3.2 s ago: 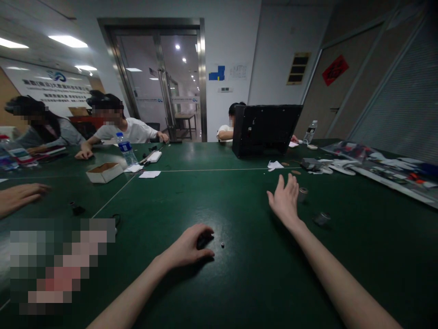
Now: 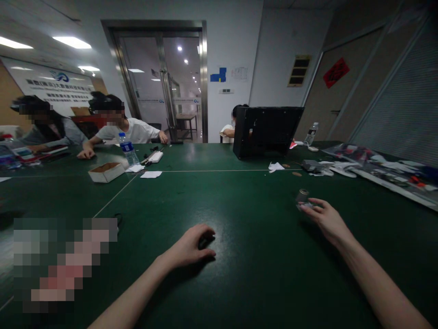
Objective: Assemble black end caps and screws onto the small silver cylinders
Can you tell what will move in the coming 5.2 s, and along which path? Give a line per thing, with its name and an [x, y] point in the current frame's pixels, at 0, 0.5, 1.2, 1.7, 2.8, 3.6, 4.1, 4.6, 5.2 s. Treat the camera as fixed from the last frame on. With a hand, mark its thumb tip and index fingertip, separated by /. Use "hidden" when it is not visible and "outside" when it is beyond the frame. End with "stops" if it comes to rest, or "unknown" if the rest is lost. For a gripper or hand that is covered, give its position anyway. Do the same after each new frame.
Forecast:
short silver cylinder: [262, 231] [223, 238] [219, 241] [217, 241] [219, 243] [218, 243] [215, 243] [215, 240] [215, 237]
left hand: [215, 255]/[215, 236] [215, 255]/[216, 238] [218, 252]/[220, 241] [217, 250]/[220, 240] [217, 251]/[221, 243] [217, 253]/[219, 245] [216, 246]/[218, 240] [217, 247]/[217, 236] [216, 245]/[213, 237]

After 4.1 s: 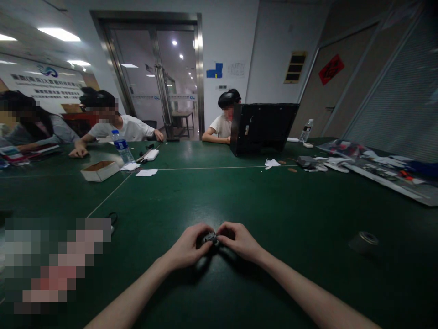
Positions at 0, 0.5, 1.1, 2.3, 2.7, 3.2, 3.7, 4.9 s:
right hand: [217, 239]/[216, 238] [219, 243]/[216, 242] [220, 238]/[218, 235] [216, 239]/[214, 239] [215, 240]/[214, 240] [215, 240]/[214, 240] [215, 240]/[215, 240] [217, 246]/[214, 247]

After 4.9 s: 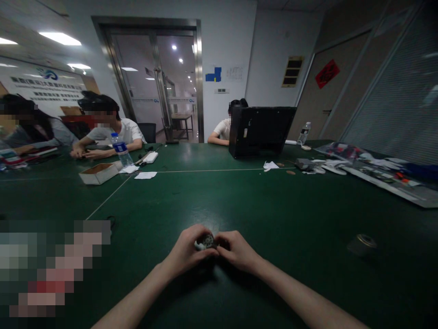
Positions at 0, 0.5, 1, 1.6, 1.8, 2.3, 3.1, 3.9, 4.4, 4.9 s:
short silver cylinder: [208, 241] [209, 240] [208, 240] [211, 243] [211, 245] [211, 243] [210, 244] [209, 242] [220, 232] [283, 225]
left hand: [217, 253]/[211, 242] [213, 244]/[211, 238] [211, 249]/[212, 239] [211, 252]/[215, 244] [212, 252]/[216, 245] [210, 252]/[213, 245] [211, 253]/[215, 244] [212, 252]/[211, 234] [215, 254]/[212, 228] [214, 246]/[212, 231]
right hand: [216, 249]/[213, 251] [216, 245]/[214, 246] [216, 240]/[214, 241] [214, 243]/[211, 243] [214, 243]/[211, 244] [215, 244]/[212, 244] [217, 237]/[216, 238] [220, 247]/[213, 235] [224, 239]/[221, 229] unknown

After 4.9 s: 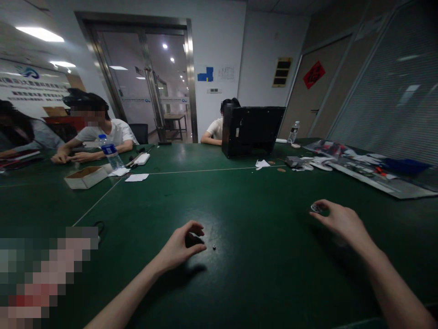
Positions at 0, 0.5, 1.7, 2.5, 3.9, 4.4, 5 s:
short silver cylinder: [276, 222] [316, 215] [318, 219] stops
left hand: [206, 247]/[204, 232] [207, 249]/[205, 237] [206, 249]/[206, 241] stops

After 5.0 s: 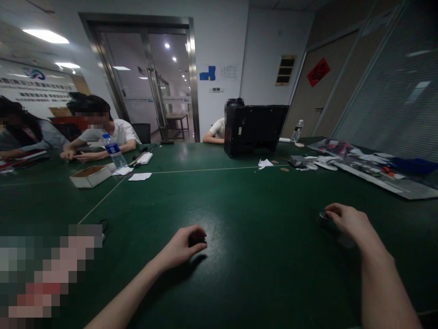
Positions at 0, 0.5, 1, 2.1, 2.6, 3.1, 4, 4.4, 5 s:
longer silver cylinder: [346, 241] [346, 241] [346, 241] [299, 212] [214, 249] [213, 249] [208, 249] [205, 249] [205, 246]
left hand: [207, 246]/[207, 239] [207, 246]/[208, 240] [207, 246]/[208, 240] [207, 247]/[207, 240] [207, 252]/[208, 240] [207, 256]/[208, 241] [210, 253]/[213, 246] [209, 243]/[208, 248] [205, 231]/[201, 251]
right hand: [331, 211]/[327, 211] [333, 212]/[328, 212] [333, 214]/[329, 214] [295, 217]/[295, 206] [214, 263]/[203, 234] [212, 270]/[204, 236] [208, 272]/[203, 233] [203, 264]/[201, 237] [202, 258]/[206, 238]

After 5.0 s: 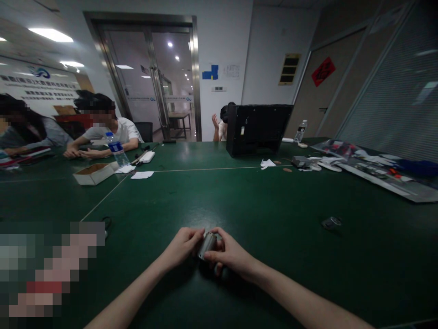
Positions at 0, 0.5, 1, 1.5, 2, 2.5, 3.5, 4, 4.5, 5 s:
left hand: [207, 230]/[204, 250] [208, 233]/[202, 249] [208, 231]/[203, 247] [210, 257]/[207, 244] [206, 247]/[204, 234] [212, 256]/[210, 242] [209, 252]/[210, 241] [208, 244]/[209, 245] [207, 240]/[210, 241] [205, 240]/[209, 240]
right hand: [205, 258]/[208, 238] [206, 263]/[203, 243] [211, 261]/[202, 244] [208, 262]/[202, 249] [209, 250]/[206, 240] [205, 262]/[207, 250] [210, 256]/[207, 245] [208, 260]/[209, 249] stops

